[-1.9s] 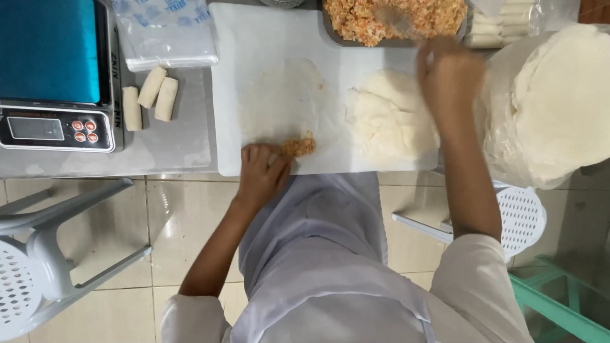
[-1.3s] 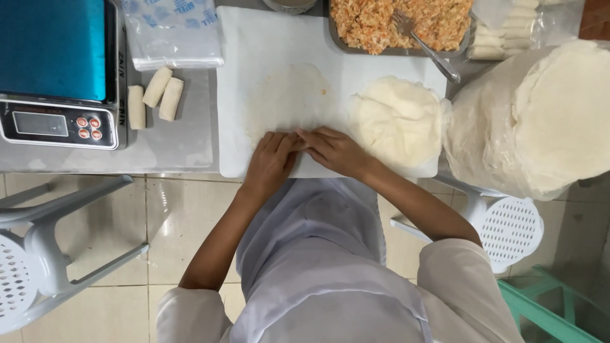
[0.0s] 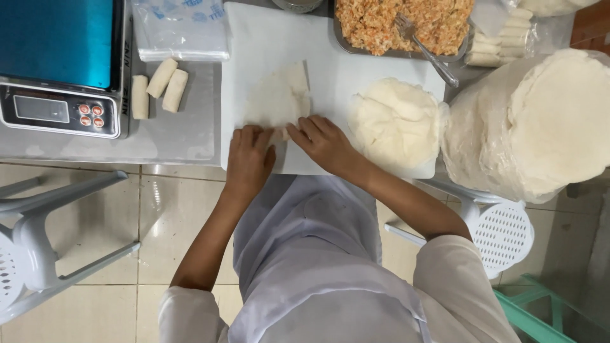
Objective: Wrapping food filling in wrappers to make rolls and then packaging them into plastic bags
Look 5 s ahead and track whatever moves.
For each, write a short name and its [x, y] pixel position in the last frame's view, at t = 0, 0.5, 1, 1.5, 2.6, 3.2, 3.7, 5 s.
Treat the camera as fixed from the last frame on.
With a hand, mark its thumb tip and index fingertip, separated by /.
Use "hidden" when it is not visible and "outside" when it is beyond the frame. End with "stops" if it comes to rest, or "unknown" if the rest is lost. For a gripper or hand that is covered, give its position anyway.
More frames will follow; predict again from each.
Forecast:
spring roll wrapper with filling: [281, 103] [288, 99] [289, 100] [291, 98] [291, 105] [290, 98] [291, 95] [291, 81]
left hand: [270, 146]/[271, 132] [288, 132]/[291, 128] [296, 133]/[296, 127] [295, 137]/[298, 129] [306, 139]/[300, 124] [284, 120]/[284, 121] [287, 116]/[290, 114] [280, 85]/[279, 86]
right hand: [298, 127]/[289, 126] [298, 133]/[290, 126] [306, 80]/[295, 59] [293, 21]/outside [279, 96]/[269, 58] [304, 117]/[301, 116] [300, 117]/[296, 114] [292, 94]/[292, 93]

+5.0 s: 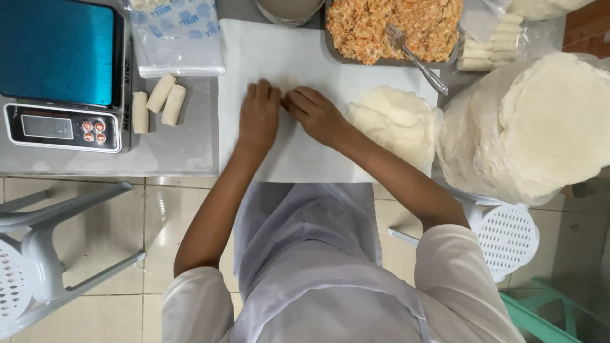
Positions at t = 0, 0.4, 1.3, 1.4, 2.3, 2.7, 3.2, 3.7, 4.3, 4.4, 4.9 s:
spring roll wrapper with filling: [284, 93] [279, 95] [261, 89] [250, 113] [142, 85] stops
thin spring roll wrapper: hidden hidden hidden [388, 129] [402, 116] [358, 144] [318, 122] [325, 137] [309, 171] [296, 158] [270, 129]
left hand: [275, 97]/[274, 98] [270, 102]/[271, 95] [256, 82]/[254, 73] [246, 86]/[254, 78] [347, 157]/[335, 121] [352, 128]/[350, 110] [300, 116]/[280, 77] [297, 137]/[296, 117] [265, 158]/[267, 155] [261, 139]/[262, 131] [254, 136]/[243, 117]
right hand: [286, 105]/[286, 105] [287, 94]/[280, 91] [275, 97]/[264, 78] [261, 129]/[253, 106] [435, 133]/[426, 133] [429, 135]/[383, 116] [332, 123]/[354, 86] [350, 134]/[359, 123] [352, 142]/[367, 131] [327, 122]/[342, 105] [274, 20]/[291, 2]

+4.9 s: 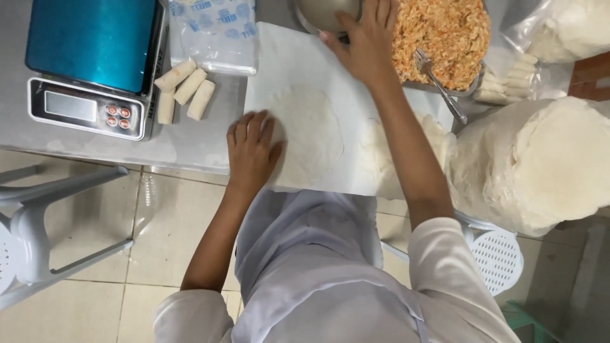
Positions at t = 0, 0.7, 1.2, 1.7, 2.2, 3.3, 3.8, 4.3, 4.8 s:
metal fork: [440, 89] [440, 89] [434, 82] [467, 74] [457, 79] [373, 129] [327, 172] [328, 168] [329, 150]
portion of orange filling: hidden hidden hidden hidden hidden [334, 131] [300, 167] [304, 169] [306, 170]
left hand: [279, 140]/[272, 120] [259, 127]/[246, 122] [257, 122]/[247, 105] [301, 179]/[302, 181] [304, 181]/[300, 163] [288, 180]/[252, 143] [289, 186]/[288, 187] stops
right hand: [319, 31]/[336, 15] [362, 84]/[388, 64] [432, 94]/[436, 80] [483, 82]/[487, 89] [454, 79]/[470, 97] [382, 134]/[381, 134] [336, 174]/[345, 176] [339, 169]/[349, 178] [337, 152]/[347, 155]

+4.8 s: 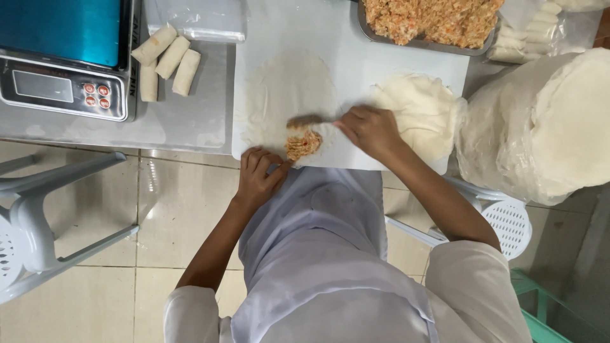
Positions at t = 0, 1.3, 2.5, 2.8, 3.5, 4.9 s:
metal fork: [326, 121] [450, 53] stops
thin spring roll wrapper: [291, 105] [291, 100] [278, 99] [281, 90] [291, 91] [287, 84]
left hand: [288, 161]/[289, 164] [291, 145]/[293, 130] [262, 146]/[261, 131] [279, 131]/[283, 129] [301, 129]/[297, 125] [282, 112]/[284, 116]
right hand: [336, 123]/[346, 126] [316, 137]/[305, 126] [301, 120]/[287, 114] [295, 127]/[293, 128] outside [299, 116]/[297, 113]

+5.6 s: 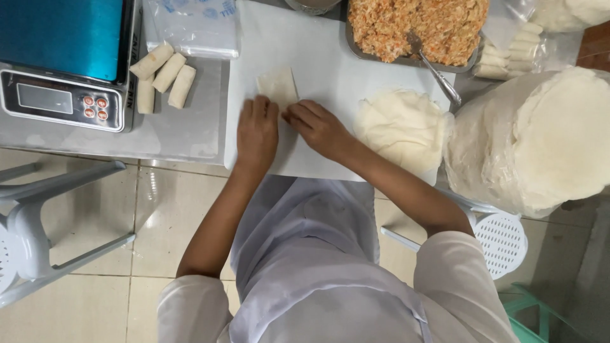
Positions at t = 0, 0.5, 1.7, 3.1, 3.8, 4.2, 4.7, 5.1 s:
thin spring roll wrapper: [279, 93] [279, 88] [267, 73] [190, 132] [219, 131] [232, 132] [233, 121] [236, 127]
pale spring roll: [181, 86] [181, 86] [181, 86] [209, 104] [221, 109] [229, 108] [254, 115] [256, 118]
left hand: [273, 108]/[272, 114] [262, 92]/[262, 95] [252, 81]/[257, 67] [191, 134]/[182, 116] [217, 126]/[219, 114] [208, 128]/[221, 110] [237, 131]/[219, 119] [236, 136]/[218, 122]
right hand: [287, 118]/[289, 120] [288, 96]/[282, 96] [282, 76]/[268, 64] [204, 115]/[203, 91] [234, 141]/[239, 128] [234, 141]/[243, 131] [249, 126]/[252, 101] [259, 129]/[257, 105]

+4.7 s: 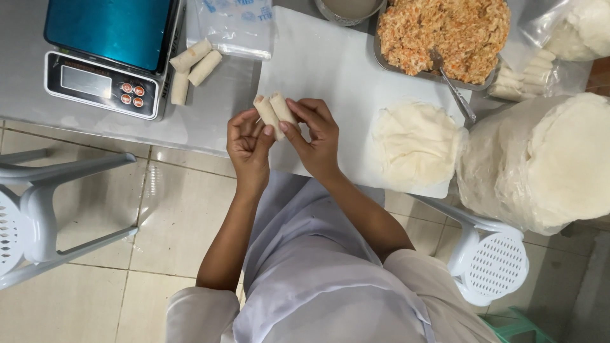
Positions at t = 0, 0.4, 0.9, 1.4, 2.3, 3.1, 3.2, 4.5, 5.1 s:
spring roll wrapper with filling: [191, 55] [191, 55] [191, 55] [191, 55] [191, 55] [235, 105] [239, 107] [204, 126] [245, 124]
thin spring roll wrapper: [268, 116] [270, 122] [280, 134] [283, 135] [199, 160] [213, 127] [218, 127] [185, 147] [220, 142]
pale spring roll: [284, 113] [286, 117] [290, 123] [293, 126] [206, 148] [224, 117] [230, 120] [195, 137] [232, 133]
pale spring roll: [205, 68] [205, 68] [205, 68] [205, 68] [205, 68] [205, 68] [205, 68] [202, 84] [252, 100]
left hand: [269, 127]/[253, 113] [269, 131]/[253, 116] [280, 137]/[291, 146] [287, 138]/[294, 148] [170, 136]/[183, 126] [204, 93]/[208, 84] [210, 93]/[215, 83] [184, 114]/[177, 109] [234, 108]/[225, 97]
right hand: [283, 123]/[290, 98] [293, 126]/[293, 103] [298, 127]/[293, 109] [298, 131]/[294, 113] [209, 81]/[191, 65] [232, 125]/[230, 95] [244, 121]/[238, 97] [203, 91]/[196, 76] [256, 114]/[253, 88]

